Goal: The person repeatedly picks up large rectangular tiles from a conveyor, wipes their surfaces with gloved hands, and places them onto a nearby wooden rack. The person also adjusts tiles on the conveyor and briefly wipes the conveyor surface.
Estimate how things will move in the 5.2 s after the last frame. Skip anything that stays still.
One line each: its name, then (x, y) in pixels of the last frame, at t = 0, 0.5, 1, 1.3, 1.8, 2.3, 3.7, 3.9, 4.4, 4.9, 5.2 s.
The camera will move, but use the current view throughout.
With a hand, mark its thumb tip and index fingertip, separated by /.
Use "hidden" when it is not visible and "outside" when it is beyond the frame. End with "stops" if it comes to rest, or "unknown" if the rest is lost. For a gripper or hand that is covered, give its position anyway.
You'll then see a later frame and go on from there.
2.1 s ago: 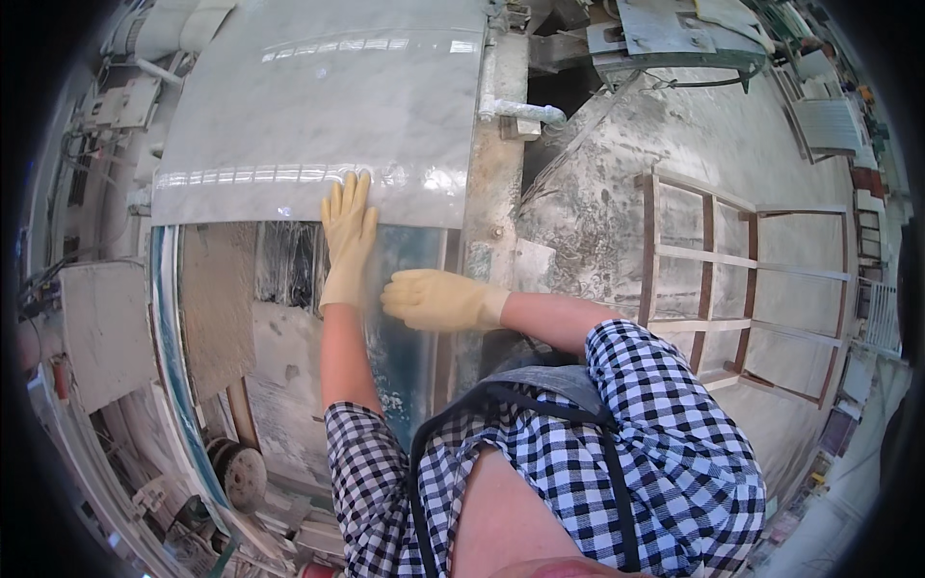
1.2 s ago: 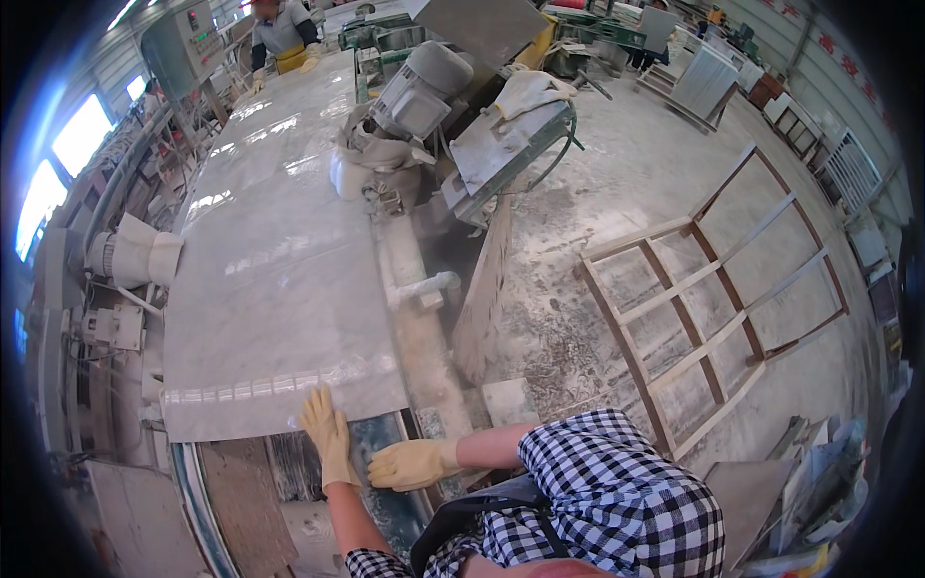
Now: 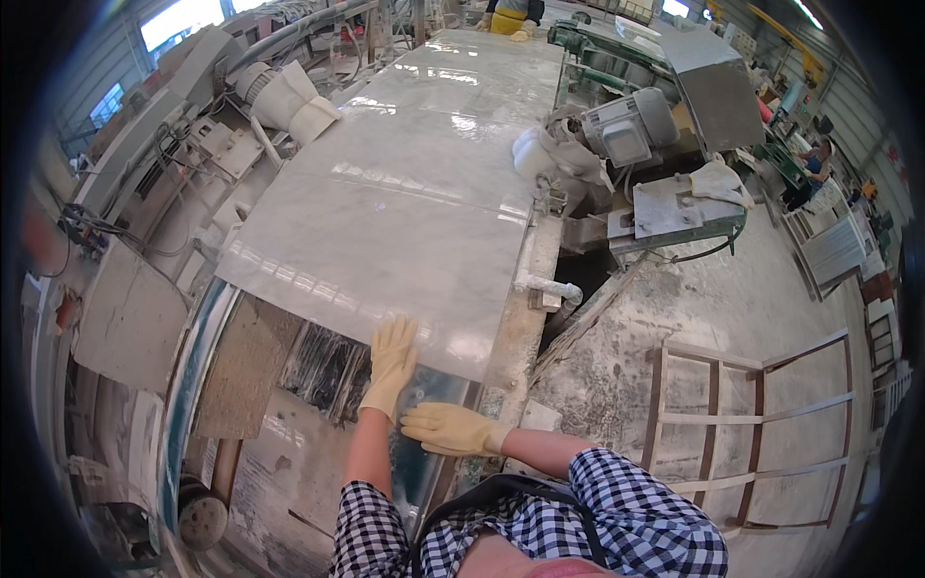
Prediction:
right hand: (426, 445)/(406, 428) (424, 445)/(407, 430) (425, 445)/(406, 431) (431, 445)/(412, 434) (438, 443)/(422, 432) (419, 446)/(421, 447) (408, 462)/(417, 461) (407, 465)/(418, 463) (476, 420)/(469, 424) (757, 270)/(744, 278) (764, 165)/(751, 172)

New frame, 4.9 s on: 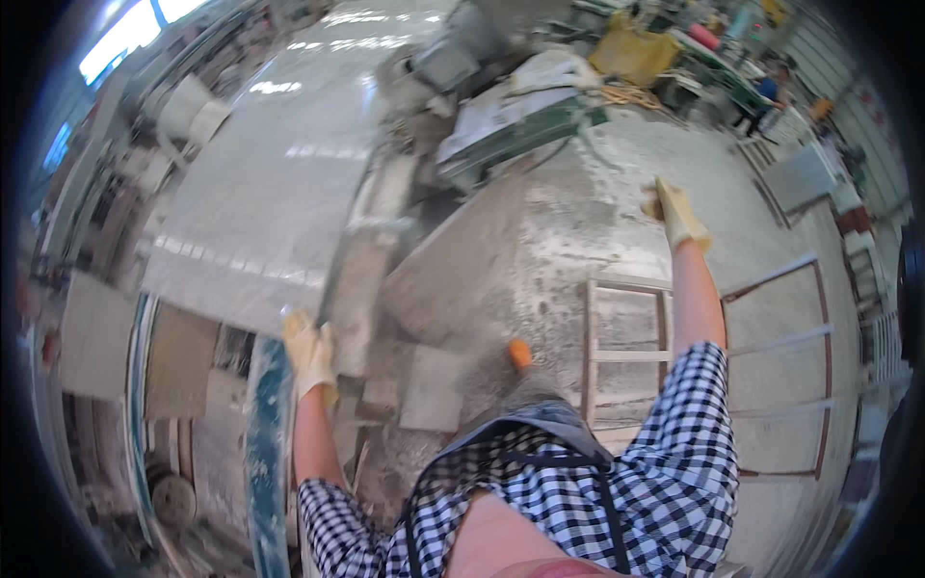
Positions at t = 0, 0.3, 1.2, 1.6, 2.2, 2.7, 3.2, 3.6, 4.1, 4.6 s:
brown machine crank handle: hidden hidden (590, 51) (584, 46) (604, 35) (621, 31) (617, 36) (629, 59) (628, 51) hidden
left hand: (326, 327)/(297, 309) (328, 331)/(294, 328) (335, 346)/(297, 351) (318, 330)/(298, 345) (654, 77)/(632, 76) (604, 71)/(591, 80) (588, 69)/(572, 64) (572, 85)/(566, 76) (662, 119)/(655, 120) (568, 424)/(562, 427)
right hand: (655, 174)/(641, 188) (651, 49)/(638, 61) (582, 31)/(583, 37) (578, 20)/(576, 30) (578, 28)/(575, 40) (590, 26)/(572, 29) (589, 46)/(588, 60) (632, 96)/(622, 107) (588, 120)/(592, 129) (590, 253)/(588, 252)

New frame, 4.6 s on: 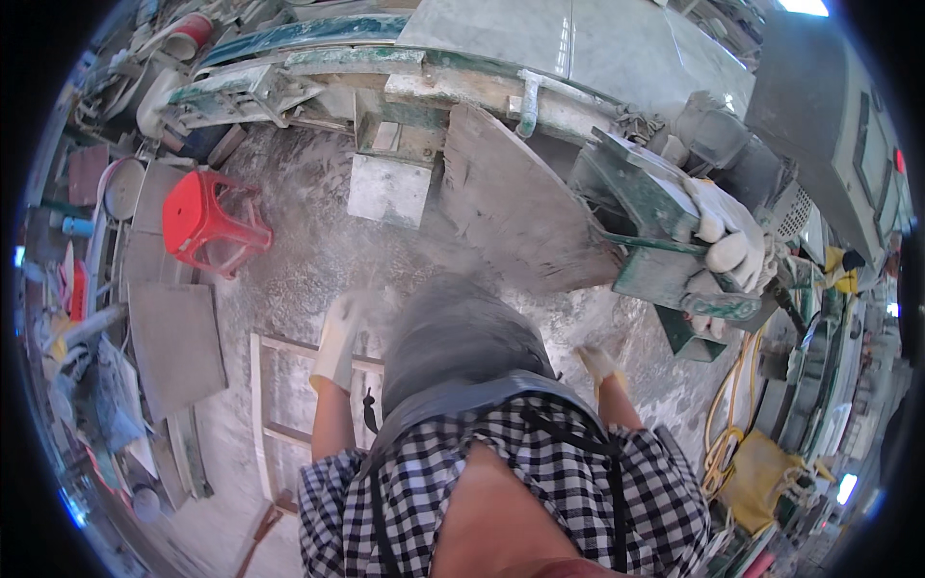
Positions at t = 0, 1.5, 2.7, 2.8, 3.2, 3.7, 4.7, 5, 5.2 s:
left hand: (358, 297)/(360, 295) (338, 54)/(353, 40) (336, 58)/(356, 39) (337, 59)/(357, 41) (343, 62)/(364, 42) stops
right hand: (572, 348)/(575, 349) (435, 36)/(463, 30) (387, 8)/outside (389, 8)/outside (397, 12)/(417, 0) stops

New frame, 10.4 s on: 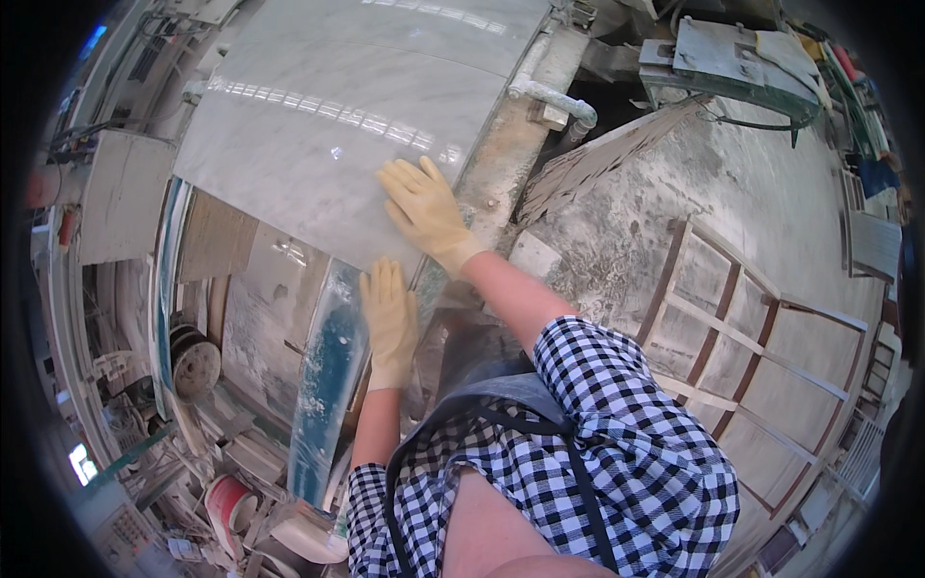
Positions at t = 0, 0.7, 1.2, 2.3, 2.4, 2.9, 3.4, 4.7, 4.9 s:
large grey marble tile: (335, 133) (335, 133) (335, 133) (335, 133) (335, 133) (318, 157) (308, 156) (297, 318) (297, 319)
left hand: (410, 294)/(393, 263) (398, 303)/(385, 273) (393, 316)/(378, 287) (415, 294)/(409, 269) (349, 276)/(345, 256) (287, 198)/(302, 190) (284, 206)/(297, 201) (283, 393)/(297, 378) (275, 399)/(289, 380)
right hand: (390, 202)/(384, 175) (384, 211)/(379, 182) (387, 216)/(379, 187) (410, 220)/(399, 190) (406, 247)/(394, 215) (401, 291)/(388, 247) (399, 294)/(372, 259) (285, 237)/(311, 220) (272, 225)/(301, 218)

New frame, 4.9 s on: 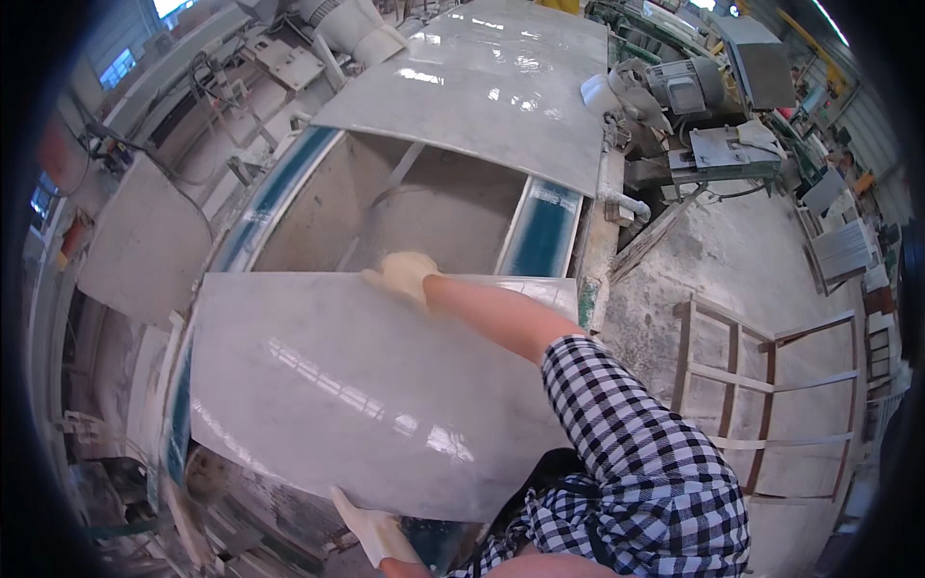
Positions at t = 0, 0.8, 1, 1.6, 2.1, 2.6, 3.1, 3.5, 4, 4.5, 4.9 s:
large grey marble tile: (369, 393) (541, 235) (629, 186) (752, 241) (709, 282) (747, 301) (825, 331) (822, 317) (810, 320) stops
left hand: (331, 487)/(346, 467) (416, 297)/(379, 275) (546, 162)/(514, 145) (703, 197)/(694, 188) (704, 201)/(696, 200) (760, 222)/(754, 223) (839, 246)/(838, 249) (836, 257)/(837, 261) (824, 268)/(821, 273) (813, 274)/(817, 274) (818, 276)/(823, 272)
right hand: (365, 277)/(388, 281) (745, 152)/(713, 161) (808, 201)/(783, 212) (783, 338)/(767, 334) (766, 345)/(758, 335) (777, 356)/(775, 348) (819, 392)/(818, 380) (830, 392)/(829, 378) (815, 395)/(813, 382) stops

